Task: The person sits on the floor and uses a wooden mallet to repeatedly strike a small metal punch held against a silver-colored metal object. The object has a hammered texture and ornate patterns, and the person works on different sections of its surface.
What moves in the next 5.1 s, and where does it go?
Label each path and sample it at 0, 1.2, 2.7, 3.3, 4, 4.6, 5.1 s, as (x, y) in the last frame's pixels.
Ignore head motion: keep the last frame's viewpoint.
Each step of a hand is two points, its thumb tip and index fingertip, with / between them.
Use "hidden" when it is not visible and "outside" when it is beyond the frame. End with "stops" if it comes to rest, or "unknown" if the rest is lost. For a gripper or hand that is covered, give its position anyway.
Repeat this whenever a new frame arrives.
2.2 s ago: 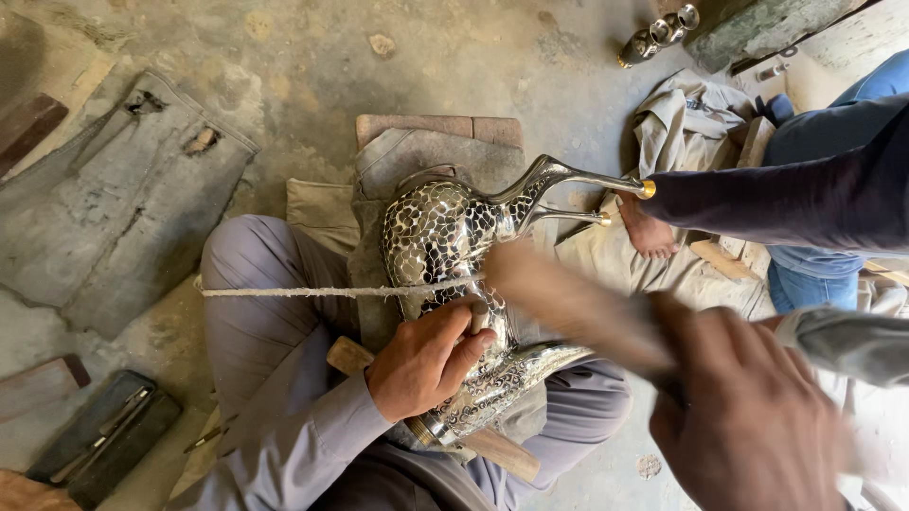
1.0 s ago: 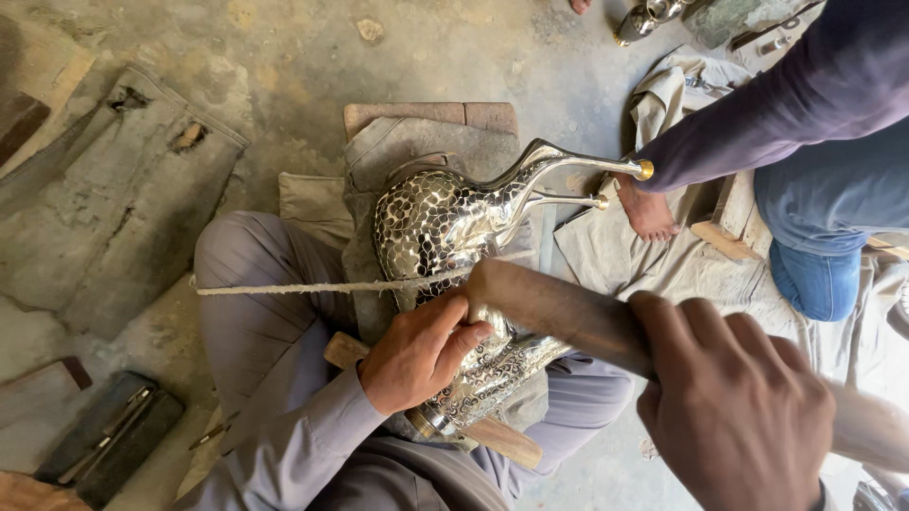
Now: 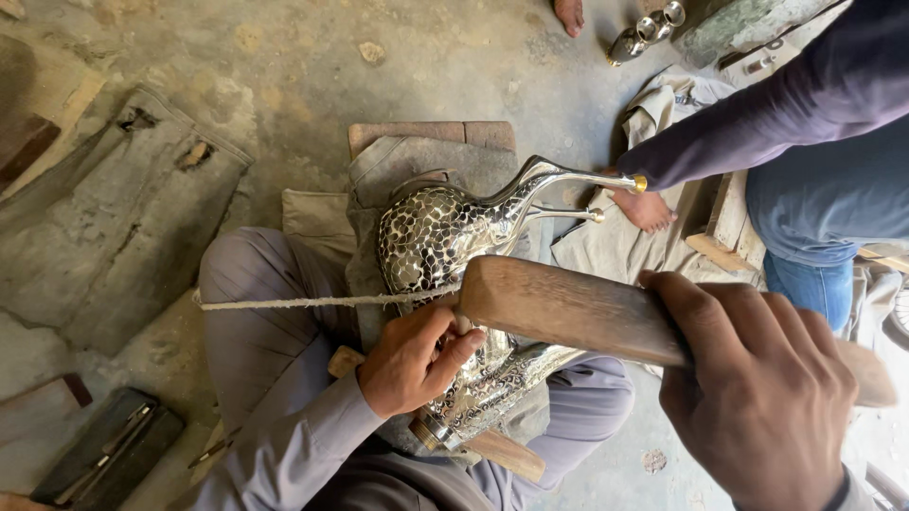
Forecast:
wooden mallet: (660, 326) (630, 308) (650, 288) (670, 262) (683, 268) (663, 305) (720, 251)
small metal punch: (463, 325) (466, 317) (480, 302) (486, 303) (487, 303) (483, 303) (475, 295)
left hand: (476, 338)/(467, 328) (476, 341)/(471, 320) (486, 332)/(484, 310) (487, 336)/(475, 320) (487, 337)/(485, 310) (483, 335)/(487, 303) (479, 325)/(479, 298)
right hand: (684, 341)/(663, 275) (644, 318)/(645, 265) (657, 318)/(640, 272) (637, 311)/(644, 271) (646, 321)/(654, 271) (655, 346)/(655, 306) (635, 320)/(670, 278)

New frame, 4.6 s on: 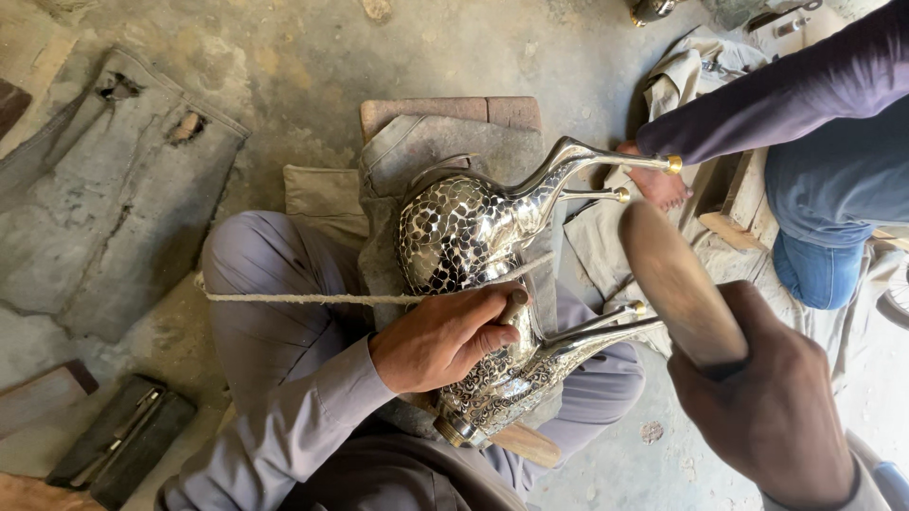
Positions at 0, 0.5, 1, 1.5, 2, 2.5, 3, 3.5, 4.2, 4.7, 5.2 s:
wooden mallet: (703, 312) (777, 264) (731, 348) (699, 389) (674, 375) (668, 370) (636, 382) (651, 388) (617, 397) (617, 380) (682, 341)
small metal punch: (513, 305) (503, 296) (424, 273) (580, 290) (583, 301) (580, 304) (577, 306) (574, 311) (575, 316) (579, 313) (559, 284)
left hand: (514, 340)/(516, 304) (508, 328)/(507, 298) (449, 304)/(434, 276) (564, 326)/(582, 282) (555, 329)/(574, 298) (554, 331)/(574, 300) (552, 333)/(573, 302) (545, 334)/(569, 310) (546, 335)/(571, 312) (549, 330)/(577, 310) (544, 318)/(556, 278)
right hand: (692, 354)/(695, 313) (676, 330)/(717, 287) (667, 382)/(694, 377) (651, 420)/(678, 398) (636, 403)/(680, 363) (638, 409)/(672, 365) (631, 415)/(668, 371) (628, 429)/(660, 383) (611, 438)/(641, 390) (613, 422)/(644, 379) (687, 370)/(705, 314)

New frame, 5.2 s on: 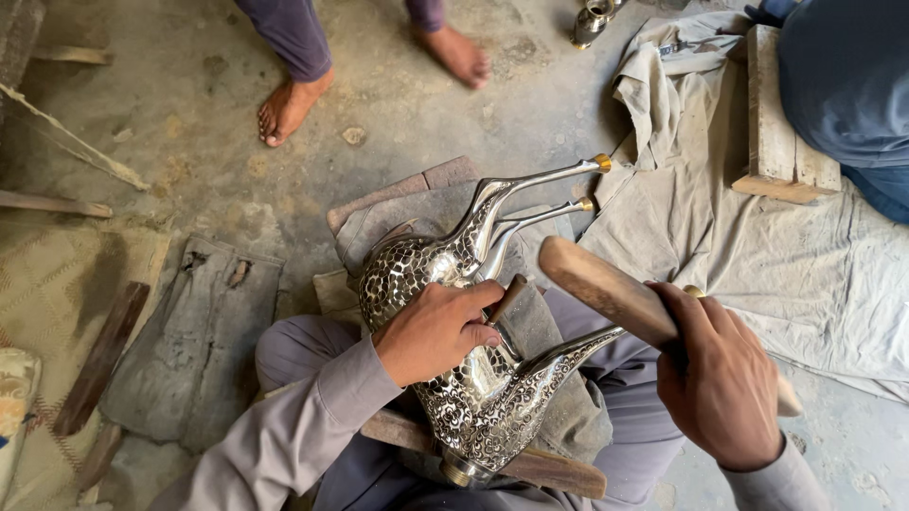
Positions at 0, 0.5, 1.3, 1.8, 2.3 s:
wooden mallet: (653, 319) (655, 288) (642, 315) (663, 306) (646, 344)
right hand: (674, 349)/(662, 285) (662, 349)/(659, 286) (654, 354)/(664, 297) (644, 357)/(655, 310) (660, 372)/(664, 309)

